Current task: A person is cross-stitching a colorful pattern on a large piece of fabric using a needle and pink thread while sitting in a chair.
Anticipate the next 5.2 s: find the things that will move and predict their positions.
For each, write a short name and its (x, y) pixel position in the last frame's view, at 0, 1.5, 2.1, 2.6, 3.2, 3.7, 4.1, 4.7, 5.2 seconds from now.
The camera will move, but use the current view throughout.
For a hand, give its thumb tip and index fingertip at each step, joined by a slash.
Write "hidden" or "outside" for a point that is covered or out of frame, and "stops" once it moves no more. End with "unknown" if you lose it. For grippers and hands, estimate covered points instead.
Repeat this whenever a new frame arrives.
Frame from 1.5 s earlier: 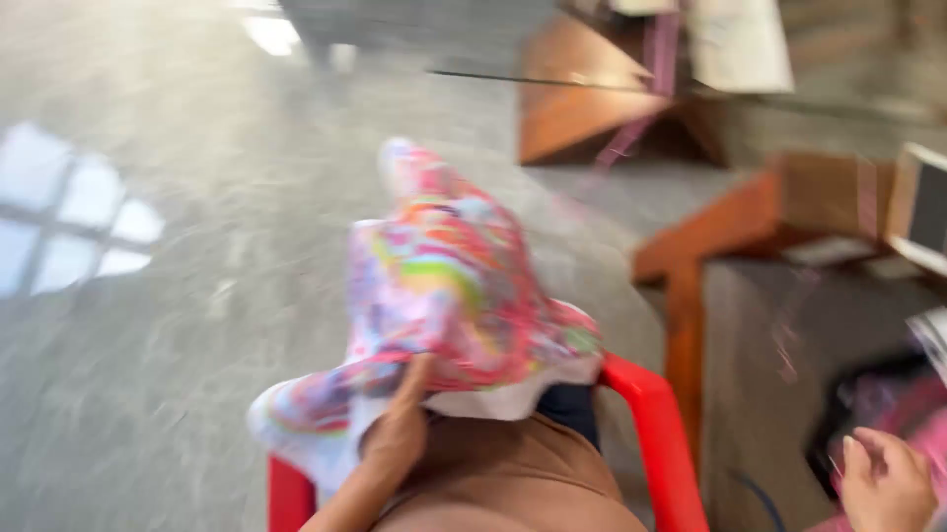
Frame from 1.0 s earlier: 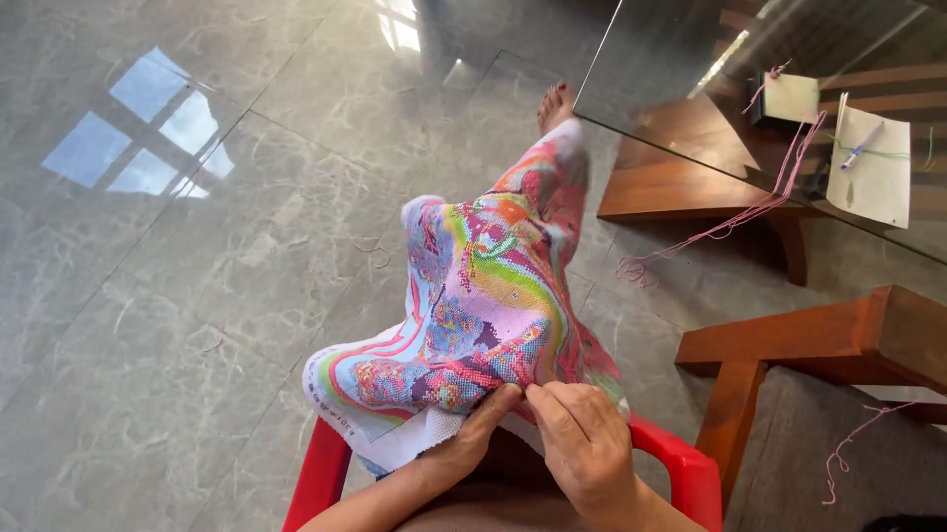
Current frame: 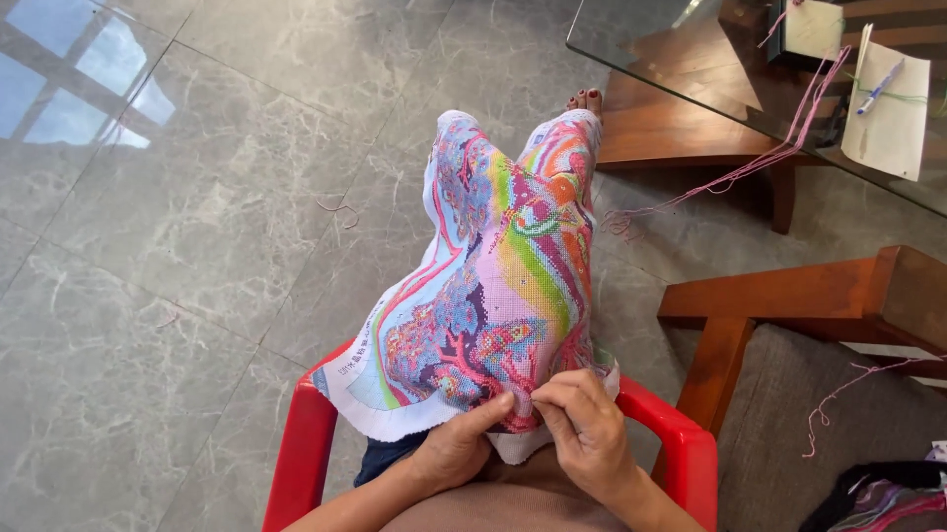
colorful cross-stitch fabric: (488, 281) (486, 284) (480, 285) (482, 285) (466, 285) (474, 281) (478, 279) stops
needle with pink thread: (530, 395) (528, 388) (525, 385) (528, 385) (538, 324) (809, 282) (707, 312) (544, 358) (542, 356)
left hand: (509, 392)/(532, 371) (521, 394)/(539, 382) (513, 384)/(528, 361) (516, 385)/(526, 356) (539, 343)/(546, 321) (524, 315)/(520, 283) (530, 321)/(526, 284) (521, 358)/(535, 331) (523, 357)/(534, 329)
right hand: (543, 398)/(539, 393) (547, 392)/(536, 385) (538, 383)/(533, 380) (538, 383)/(534, 383) (546, 341)/(542, 328) outside unknown

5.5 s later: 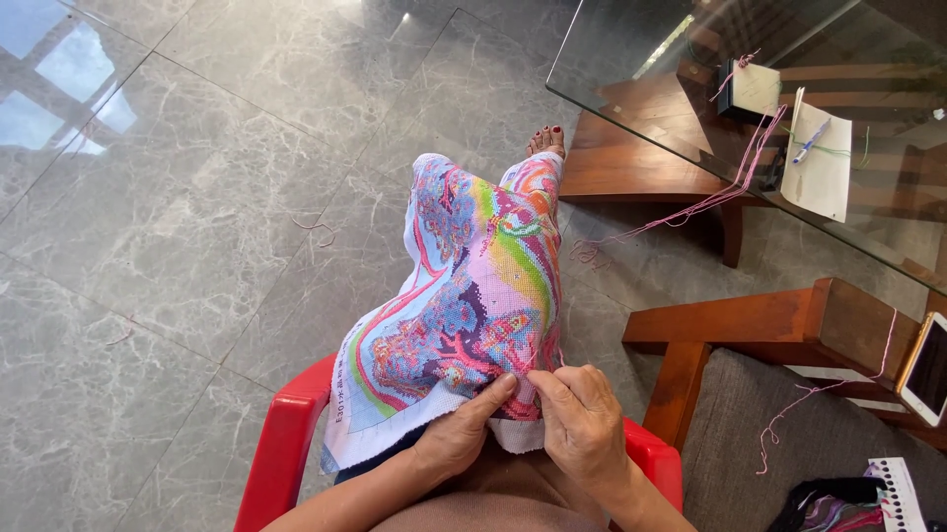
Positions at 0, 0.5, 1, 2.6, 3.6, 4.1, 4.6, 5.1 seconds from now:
needle with pink thread: (527, 372) (529, 372) (529, 371) (524, 355) (747, 426) (535, 379) (535, 380) (544, 376)
left hand: (511, 374)/(521, 350) (512, 374)/(521, 351) (512, 374)/(522, 349) (520, 377)/(529, 354) (529, 379)/(527, 353) (517, 379)/(536, 361) (519, 380)/(531, 361) (530, 380)/(544, 372)
right hand: (541, 382)/(534, 371) (546, 384)/(532, 373) (542, 380)/(535, 371) (528, 378)/(524, 359) outside (551, 393)/(543, 376) (552, 388)/(542, 377) (562, 388)/(549, 375)

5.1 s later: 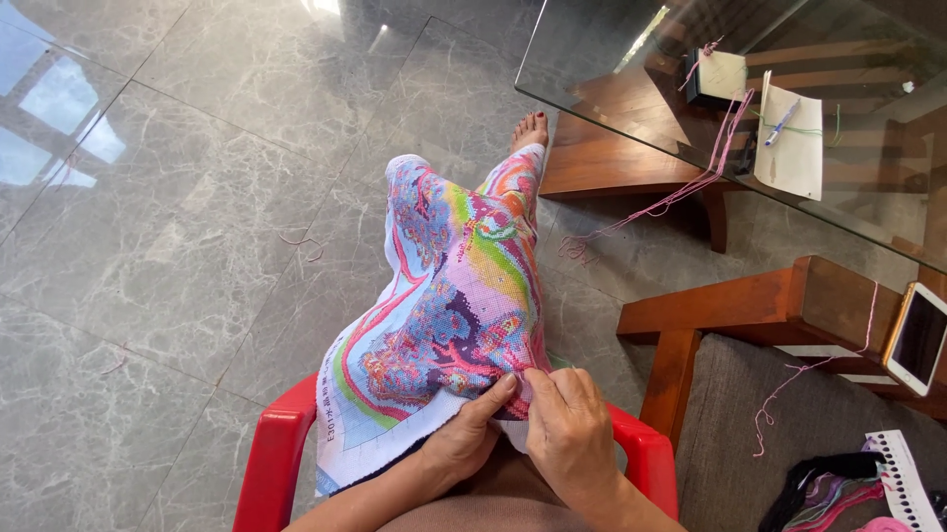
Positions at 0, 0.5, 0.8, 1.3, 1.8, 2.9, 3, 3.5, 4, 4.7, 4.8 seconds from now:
needle with pink thread: (524, 371) (533, 360) (533, 361) (522, 358) (511, 359) (695, 184) (696, 199) (496, 361) stops
left hand: (512, 377)/(527, 368) (517, 357)/(528, 356) (517, 360)/(529, 356) (510, 362)/(517, 356) (505, 363)/(513, 354) (478, 374)/(489, 352) (483, 374)/(489, 353) (479, 369)/(485, 338) stops
right hand: (541, 382)/(529, 370) (543, 369)/(539, 361) (543, 372)/(540, 362) (532, 372)/(528, 362) (512, 371)/(517, 361) (864, 7)/(842, 18) (862, 24)/(836, 32) (510, 378)/(502, 362) (506, 369)/(494, 360) stops

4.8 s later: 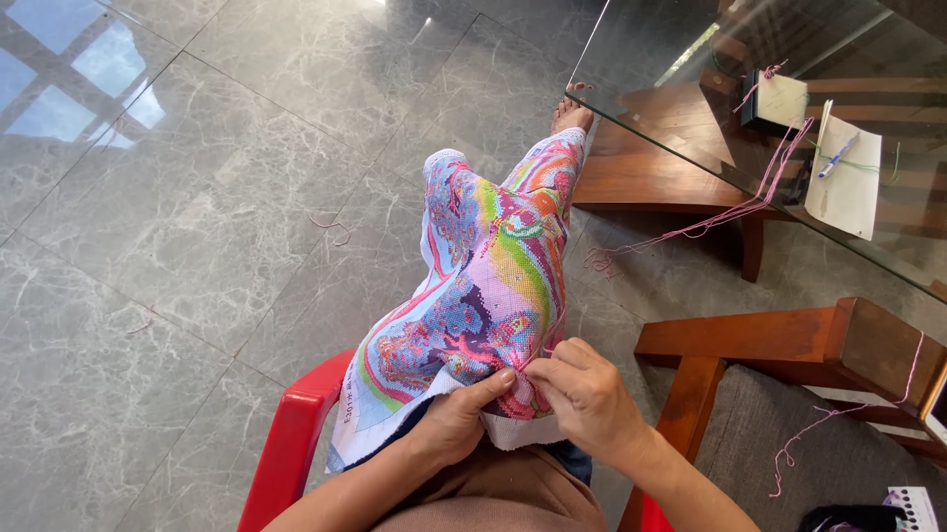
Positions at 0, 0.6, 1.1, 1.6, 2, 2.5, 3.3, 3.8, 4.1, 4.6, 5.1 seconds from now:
needle with pink thread: (524, 366) (539, 373) (517, 359) (675, 240) (681, 286) (525, 379) (526, 368) stops
left hand: (510, 371)/(516, 342) (515, 376)/(520, 345) (525, 384)/(532, 368) (498, 366)/(496, 333) (504, 367)/(506, 334) (506, 368)/(513, 339) (510, 370)/(516, 341) (509, 371)/(516, 341) (510, 371)/(512, 340) (508, 370)/(516, 343) (512, 370)/(526, 350)
right hand: (534, 370)/(529, 370) (540, 377)/(543, 375) (534, 376)/(514, 369) (943, 83)/(919, 106) (903, 187)/(875, 196) (540, 387)/(531, 382) (537, 375)/(531, 365) (538, 374)/(529, 362) (542, 371)/(531, 365) (533, 368)/(527, 365) (530, 365)/(523, 365)

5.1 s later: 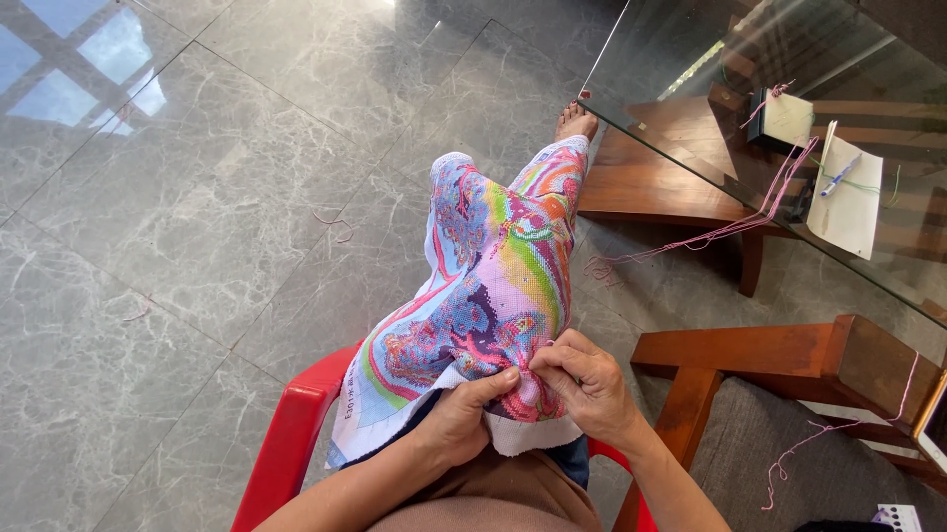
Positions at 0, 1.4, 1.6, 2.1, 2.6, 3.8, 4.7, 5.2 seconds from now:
needle with pink thread: (528, 368) (736, 220) (609, 278) (530, 364) (530, 366) (527, 363) (523, 354) (582, 328)
left hand: (518, 371)/(531, 352) (507, 362)/(508, 328) (509, 365)/(511, 331) (511, 365)/(517, 339) (511, 365)/(512, 333) (512, 364)/(520, 342) (526, 377)/(531, 356) (517, 375)/(513, 341)
right hand: (537, 366)/(530, 366) (925, 85)/(903, 82) (641, 310)/(637, 306) (541, 375)/(536, 362) (545, 372)/(533, 363) (537, 366)/(531, 364) (533, 367)/(518, 356) unknown

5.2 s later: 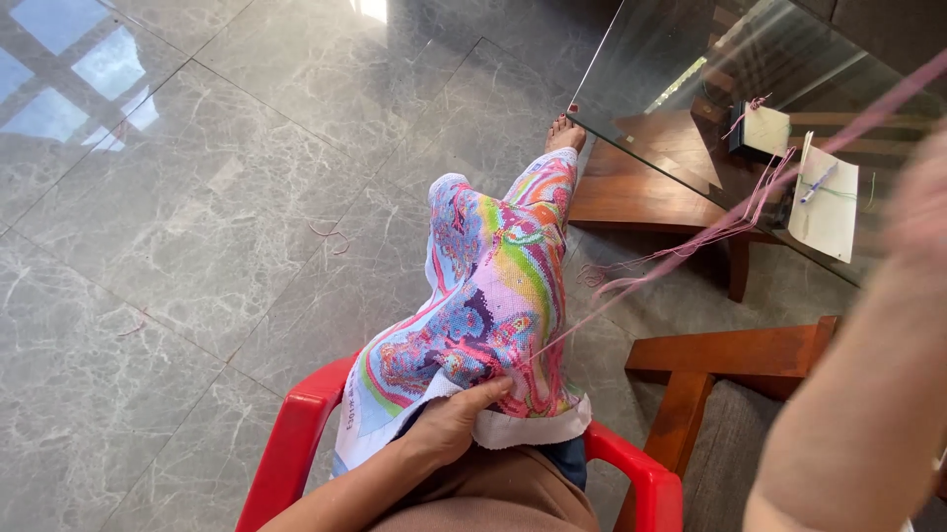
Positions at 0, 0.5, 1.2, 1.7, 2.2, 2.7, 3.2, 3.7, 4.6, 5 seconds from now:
needle with pink thread: (571, 331) (630, 303) (523, 363) (524, 364) (521, 362) (520, 365) (519, 367) (513, 358) (692, 251) (529, 360)

